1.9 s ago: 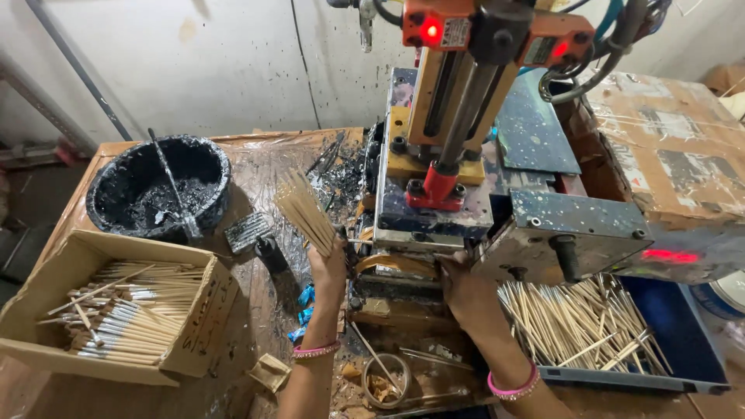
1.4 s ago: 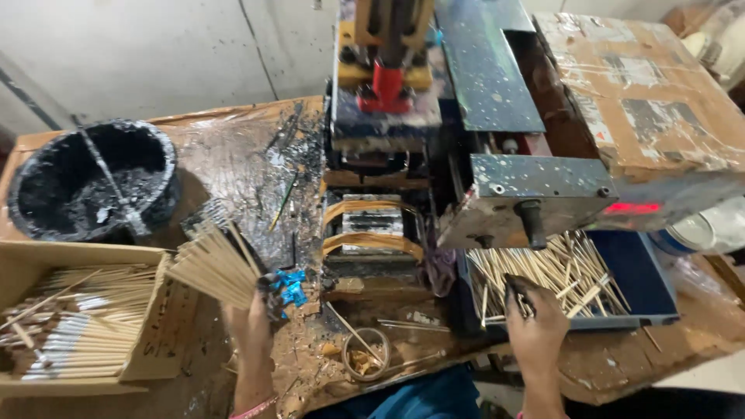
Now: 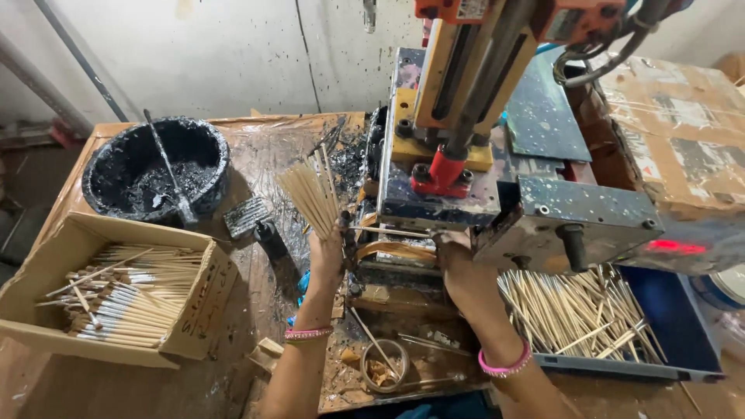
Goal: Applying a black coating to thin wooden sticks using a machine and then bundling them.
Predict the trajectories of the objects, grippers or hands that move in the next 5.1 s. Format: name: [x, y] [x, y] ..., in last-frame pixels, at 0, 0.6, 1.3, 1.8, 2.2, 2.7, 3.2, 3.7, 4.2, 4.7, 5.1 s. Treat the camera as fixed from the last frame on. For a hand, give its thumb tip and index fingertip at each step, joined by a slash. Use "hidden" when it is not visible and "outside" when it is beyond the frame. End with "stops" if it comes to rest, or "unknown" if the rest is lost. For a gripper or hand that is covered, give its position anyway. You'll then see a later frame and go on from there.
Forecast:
bundle of wooden sticks: [312, 200] [354, 288] [314, 204] [313, 200] [254, 256] [328, 260] [310, 203] [293, 221] [402, 309] [301, 199] [319, 193]
thin wooden stick: hidden [420, 296] [388, 233] [391, 229] hidden hidden hidden hidden hidden hidden hidden
thin wooden stick: hidden hidden hidden hidden hidden [408, 305] [388, 233] [382, 244] hidden hidden hidden
thin wooden stick: hidden hidden hidden hidden hidden hidden hidden hidden [439, 322] [377, 237] [384, 232]
left hand: [336, 224]/[342, 221] [369, 315]/[374, 319] [336, 225]/[341, 224] [333, 227]/[340, 229] [289, 268]/[289, 265] [342, 290]/[348, 290] [337, 227]/[339, 230] [323, 242]/[327, 238] [389, 332]/[393, 329] [326, 223]/[333, 224] [340, 217]/[344, 220]
right hand: [443, 246]/[436, 236] [508, 348]/[509, 332] [443, 260]/[431, 239] [440, 249]/[438, 237] [550, 346]/[561, 333] [452, 308]/[451, 299] [441, 260]/[435, 242] [445, 265]/[442, 251] [489, 348]/[484, 333] [429, 268]/[411, 242] [447, 259]/[439, 243]

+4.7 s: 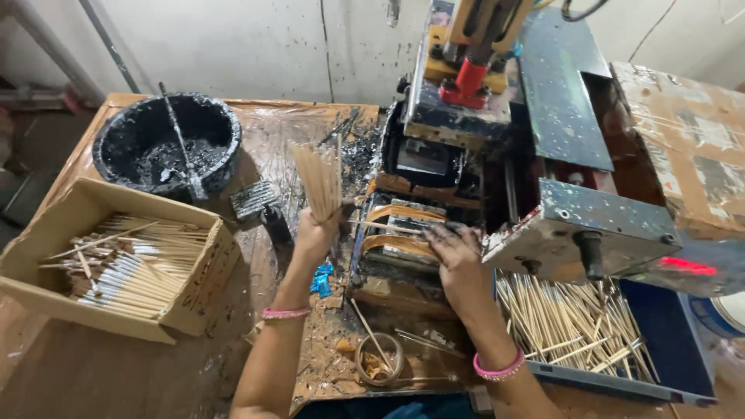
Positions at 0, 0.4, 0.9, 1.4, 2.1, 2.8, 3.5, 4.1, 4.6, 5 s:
bundle of wooden sticks: [318, 183] [335, 179] [310, 332] [371, 287] [328, 183] [271, 239] [325, 180] [335, 181] [268, 244] [354, 260]
thin wooden stick: hidden hidden hidden [417, 307] [403, 225] hidden hidden hidden hidden hidden
left hand: [339, 208]/[347, 210] [354, 204]/[356, 208] [316, 361]/[319, 350] [357, 313]/[367, 304] [354, 211]/[355, 214] [298, 263]/[304, 257] [345, 210]/[346, 221] [353, 208]/[357, 215] [303, 268]/[307, 267] [343, 301]/[353, 302]
right hand: [440, 261]/[424, 234] [459, 254]/[451, 238] [541, 330]/[544, 317] [455, 305]/[452, 295] [453, 254]/[447, 233] [549, 347]/[556, 325] [452, 250]/[434, 228] [453, 251]/[451, 239] [550, 347]/[558, 329] [458, 301]/[455, 294]

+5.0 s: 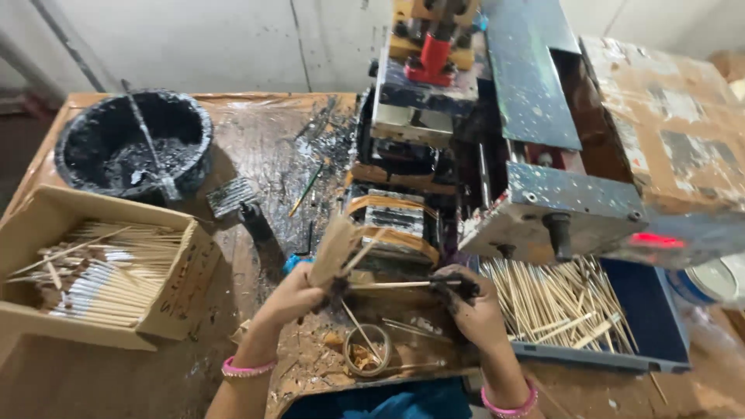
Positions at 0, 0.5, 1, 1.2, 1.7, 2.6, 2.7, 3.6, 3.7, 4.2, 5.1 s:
bundle of wooden sticks: [334, 250] [311, 175] [307, 192] [298, 315] [366, 300] [312, 178] [311, 181] [338, 248] [293, 203] [307, 177] [332, 315]
thin wooden stick: [396, 284] [378, 215] [376, 214] [452, 259] hidden hidden hidden hidden hidden hidden hidden
thin wooden stick: hidden hidden hidden hidden [408, 301] [386, 215] [385, 217] hidden hidden hidden hidden
thin wooden stick: hidden hidden hidden hidden hidden hidden hidden [404, 286] [372, 243] [380, 213] hidden
left hand: [325, 292]/[334, 292] [335, 208]/[334, 213] [324, 223]/[326, 227] [307, 337]/[312, 332] [356, 319]/[363, 318] [334, 203]/[337, 212] [332, 203]/[336, 214] [334, 287]/[333, 291] [312, 233]/[313, 243] [332, 203]/[332, 213] [330, 335]/[335, 334]
right hand: [438, 284]/[434, 277] [431, 248]/[420, 224] [424, 234]/[428, 228] [483, 292]/[484, 272] [435, 299]/[430, 290] [440, 245]/[434, 227] [436, 241]/[434, 223] [446, 289]/[443, 276] [424, 262]/[413, 246] [437, 243]/[424, 218] [488, 327]/[490, 319]

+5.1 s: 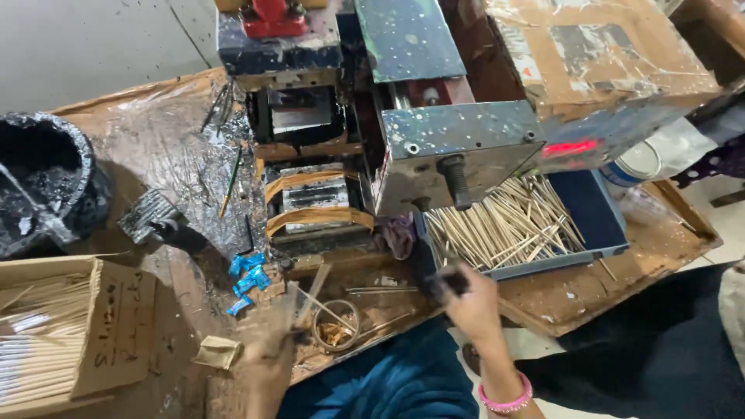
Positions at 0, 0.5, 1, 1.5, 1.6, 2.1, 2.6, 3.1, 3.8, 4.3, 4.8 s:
bundle of wooden sticks: [285, 317] [182, 208] [212, 182] [176, 254] [154, 285] [235, 246] [210, 179] [219, 222] [276, 282] [212, 181] [211, 191]
thin wooden stick: [313, 292] [282, 223] [297, 204] [346, 229] hidden hidden hidden hidden hidden hidden hidden
thin wooden stick: hidden hidden hidden hidden hidden [322, 263] [293, 203] [289, 209] hidden hidden hidden
thin wooden stick: hidden hidden hidden hidden hidden hidden hidden hidden [331, 279] [300, 201] [301, 203]
left hand: [289, 337]/[293, 334] [221, 228]/[228, 243] [252, 206]/[255, 215] [217, 263]/[229, 260] [201, 289]/[210, 283] [252, 278]/[254, 289] [250, 203]/[257, 213] [246, 241]/[255, 255] [275, 311]/[274, 320] [254, 205]/[257, 220] [247, 209]/[254, 218]
right hand: [437, 282]/[438, 273] [345, 236]/[319, 221] [365, 219]/[350, 202] [411, 250]/[409, 239] [470, 258]/[475, 246] [376, 259]/[364, 249] [347, 219]/[329, 201] [348, 221]/[343, 209] [381, 263]/[372, 253] [358, 220]/[345, 199] [358, 213]/[353, 201]

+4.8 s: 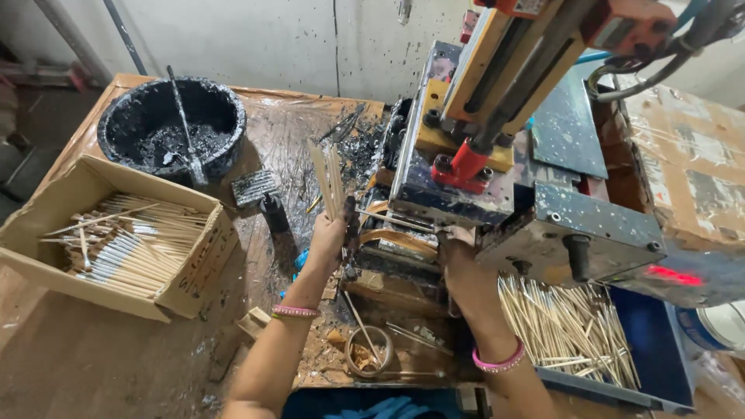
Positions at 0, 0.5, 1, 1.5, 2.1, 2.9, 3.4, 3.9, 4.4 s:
bundle of wooden sticks: [328, 183] [351, 281] [309, 175] [328, 177] [247, 241] [330, 175] [332, 178] [265, 332] [345, 237]
thin wooden stick: hidden [396, 283] [381, 219] [397, 221] hidden hidden hidden hidden hidden
left hand: [347, 208]/[349, 217] [355, 305]/[364, 303] [329, 203]/[331, 211] [347, 205]/[352, 214] [269, 262]/[277, 270] [348, 207]/[349, 220] [348, 206]/[351, 215] [284, 343]/[291, 328] [328, 273]/[321, 279]
right hand: [444, 248]/[443, 237] [478, 339]/[483, 312] [440, 259]/[419, 230] [455, 260]/[442, 234] [526, 338]/[531, 320] [443, 253]/[428, 228] [445, 256]/[443, 242] [539, 339]/[547, 325] [455, 285]/[450, 276]

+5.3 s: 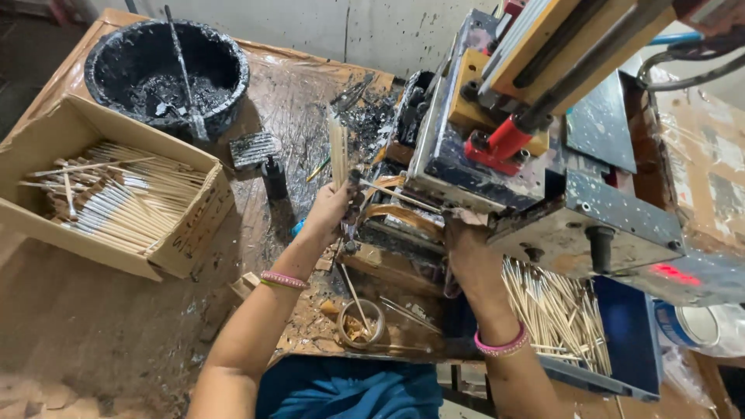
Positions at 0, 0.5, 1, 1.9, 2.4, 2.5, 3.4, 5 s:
bundle of wooden sticks: [339, 155] [351, 256] [336, 143] [334, 186] [374, 295] [406, 302] [358, 141] hidden
thin wooden stick: hidden [376, 258] [395, 202] [401, 196] hidden hidden hidden hidden
thin wooden stick: hidden hidden hidden hidden hidden [415, 308] [406, 199] hidden
left hand: [351, 178]/[356, 191] [346, 274]/[357, 274] [336, 187]/[338, 199] [342, 217]/[347, 225] [357, 306]/[364, 297] [380, 311]/[390, 301] [369, 181]/[365, 197] [349, 187]/[352, 199]
right hand: [451, 229]/[456, 227] [481, 325]/[486, 312] [443, 241]/[431, 213] [452, 230]/[458, 226] [452, 316]/[453, 293] [447, 305]/[443, 295] [460, 245]/[458, 227] [458, 256]/[459, 234]

